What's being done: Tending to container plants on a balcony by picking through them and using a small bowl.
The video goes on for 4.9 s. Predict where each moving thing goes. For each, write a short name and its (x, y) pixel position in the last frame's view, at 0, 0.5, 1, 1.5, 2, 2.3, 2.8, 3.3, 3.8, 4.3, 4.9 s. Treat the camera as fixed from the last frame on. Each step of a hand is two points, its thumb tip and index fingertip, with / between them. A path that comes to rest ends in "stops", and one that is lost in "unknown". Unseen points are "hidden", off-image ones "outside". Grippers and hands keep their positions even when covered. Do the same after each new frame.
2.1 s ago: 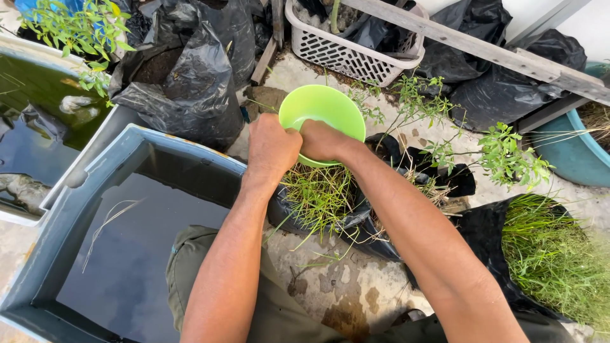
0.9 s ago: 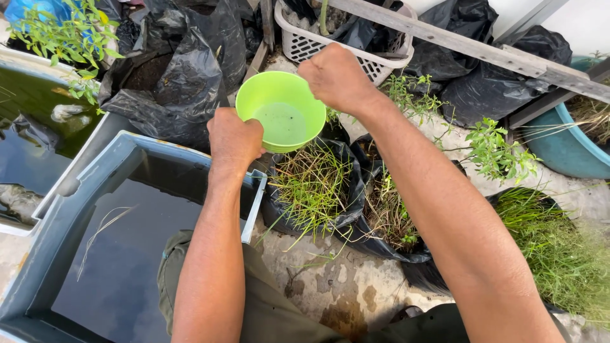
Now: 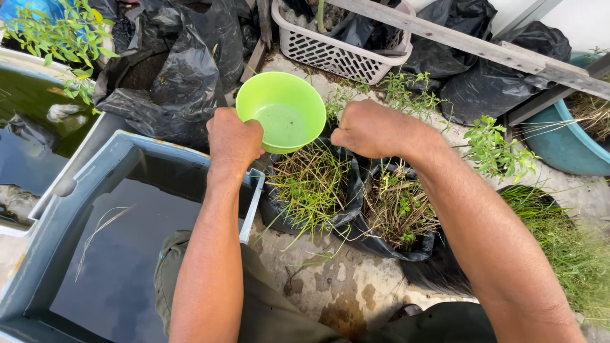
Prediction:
lime green plastic bowl: (280, 112) (281, 112) (279, 112) (289, 115) (307, 118) (304, 120) (287, 114) (278, 111) stops
left hand: (250, 125)/(254, 124) (250, 124)/(254, 123) (250, 125)/(255, 122) (258, 125)/(261, 123) (275, 126)/(271, 125) (272, 128)/(271, 128) (254, 125)/(257, 124) (247, 124)/(251, 122) stops
right hand: (337, 137)/(365, 147) (329, 99)/(339, 123) (316, 133)/(340, 160) (313, 115)/(321, 116) (288, 136)/(302, 129) (278, 140)/(284, 145) (337, 89)/(346, 104) (322, 81)/(336, 94) (347, 107)/(367, 116) (325, 77)/(341, 94) (343, 145)/(362, 157)

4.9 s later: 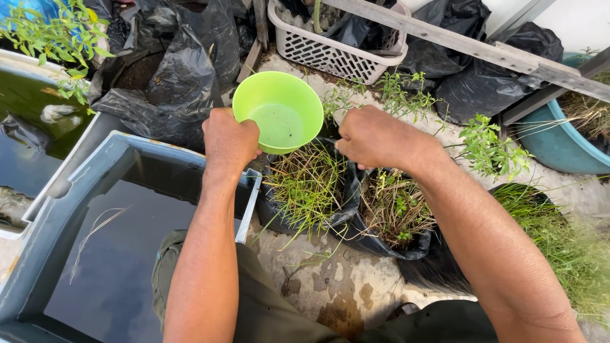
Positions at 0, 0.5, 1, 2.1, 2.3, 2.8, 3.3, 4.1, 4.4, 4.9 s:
lime green plastic bowl: (277, 112) (282, 114) (307, 119) (283, 113) stops
left hand: (247, 124)/(253, 123) (251, 125)/(255, 120) (272, 129)/(274, 127) (252, 124)/(258, 122) stops
right hand: (341, 145)/(360, 157) (337, 118)/(341, 116) (288, 140)/(302, 140) (350, 74)/(358, 92) (326, 61)/(335, 77) (313, 98)/(328, 107) (340, 137)/(363, 143) (310, 83)/(335, 105) (315, 129)/(334, 136) (357, 145)/(366, 152)

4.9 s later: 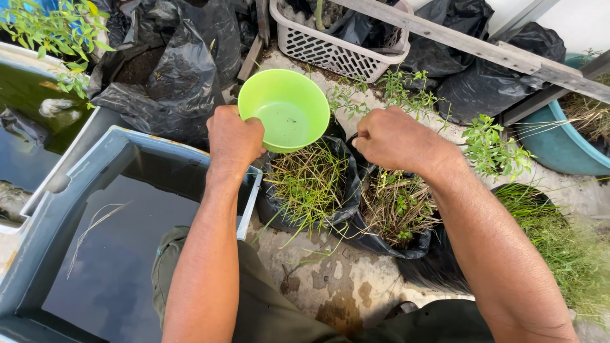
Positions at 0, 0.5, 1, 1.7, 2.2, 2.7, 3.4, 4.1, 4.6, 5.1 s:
lime green plastic bowl: (283, 111) (291, 114) (307, 124) (284, 111) (279, 110) (279, 110) (278, 111) (278, 109) (274, 109) (279, 111)
left hand: (252, 122)/(256, 119) (257, 124)/(263, 120) (271, 130)/(273, 126) (251, 120)/(251, 118) (247, 121)/(251, 119) stops
right hand: (359, 143)/(368, 150) (323, 116)/(330, 116) (286, 134)/(303, 146) (337, 84)/(349, 109) (308, 63)/(316, 88) (336, 80)/(345, 92) (362, 117)/(383, 134) (329, 54)/(338, 83) (298, 109)/(318, 119) (339, 146)/(368, 158)

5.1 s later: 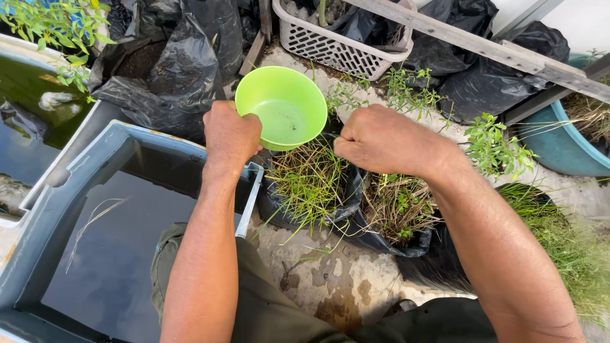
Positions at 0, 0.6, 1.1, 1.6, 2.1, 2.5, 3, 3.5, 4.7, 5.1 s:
lime green plastic bowl: (281, 108) (282, 108) (299, 115) (311, 121) (316, 122) (279, 105) (265, 101) stops
left hand: (247, 119)/(252, 117) (249, 119)/(253, 116) (265, 120)/(269, 118) (277, 125)/(279, 126) (282, 128)/(287, 133) (246, 116)/(247, 108) (232, 114)/(238, 111) stops
right hand: (342, 144)/(370, 156) (357, 117)/(361, 120) (295, 108)/(303, 97) (287, 141)/(295, 144) (297, 142)/(305, 146) (337, 95)/(357, 112) (320, 45)/(344, 70) (306, 106)/(334, 120) (334, 80)/(343, 79) (342, 118)/(346, 105)

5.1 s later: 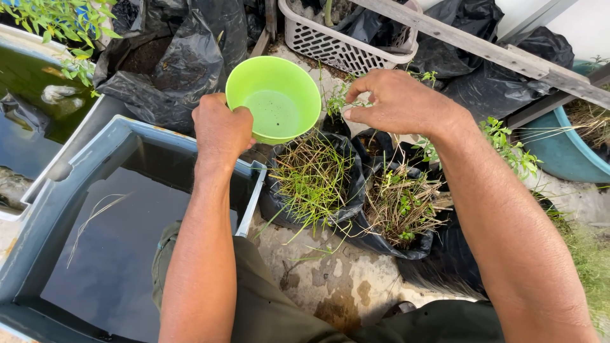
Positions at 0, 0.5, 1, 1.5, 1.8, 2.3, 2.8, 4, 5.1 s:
lime green plastic bowl: (273, 100) (285, 103) (306, 111) (298, 106) (281, 98) (272, 97) stops
left hand: (238, 113)/(241, 106) (250, 114)/(254, 105) (269, 114)/(269, 110) (263, 114)/(270, 112) (248, 109)/(253, 106) (239, 109)/(243, 106) (237, 110)/(243, 108) (238, 110)/(239, 104) (234, 110)/(237, 105)
right hand: (349, 116)/(354, 104) (310, 96)/(322, 95) (284, 132)/(301, 135) (307, 90)/(323, 108) (355, 75)/(369, 99) (333, 43)/(342, 68) (346, 87)/(362, 103) (364, 63)/(378, 91) (342, 109)/(353, 116)

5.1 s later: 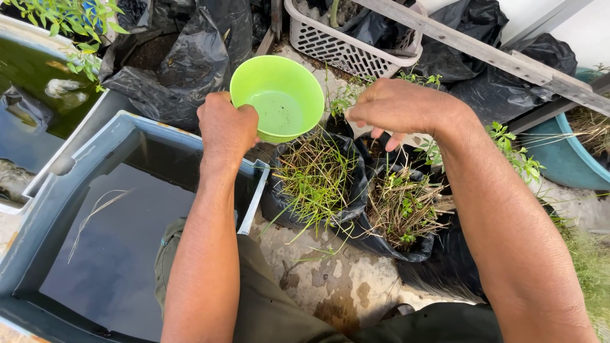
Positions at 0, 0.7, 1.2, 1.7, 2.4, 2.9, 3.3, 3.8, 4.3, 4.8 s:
lime green plastic bowl: (277, 99) (304, 109) (313, 111) (301, 107) (282, 96) (283, 94) (286, 98) (286, 98) (285, 98) (289, 101)
left hand: (243, 112)/(246, 106) (270, 114)/(275, 110) (277, 115)/(281, 119) (266, 114)/(271, 111) (248, 108)/(250, 104) (250, 107)/(252, 100) (252, 110)/(257, 101) (253, 109)/(255, 100) (252, 109)/(254, 101) (257, 112)/(260, 104)
right hand: (351, 114)/(361, 120) (296, 113)/(306, 109) (281, 136)/(284, 139) (329, 74)/(350, 97) (326, 47)/(334, 70) (350, 109)/(373, 127) (364, 55)/(375, 71) (349, 43)/(363, 62) (326, 95)/(337, 123) (349, 144)/(353, 146)

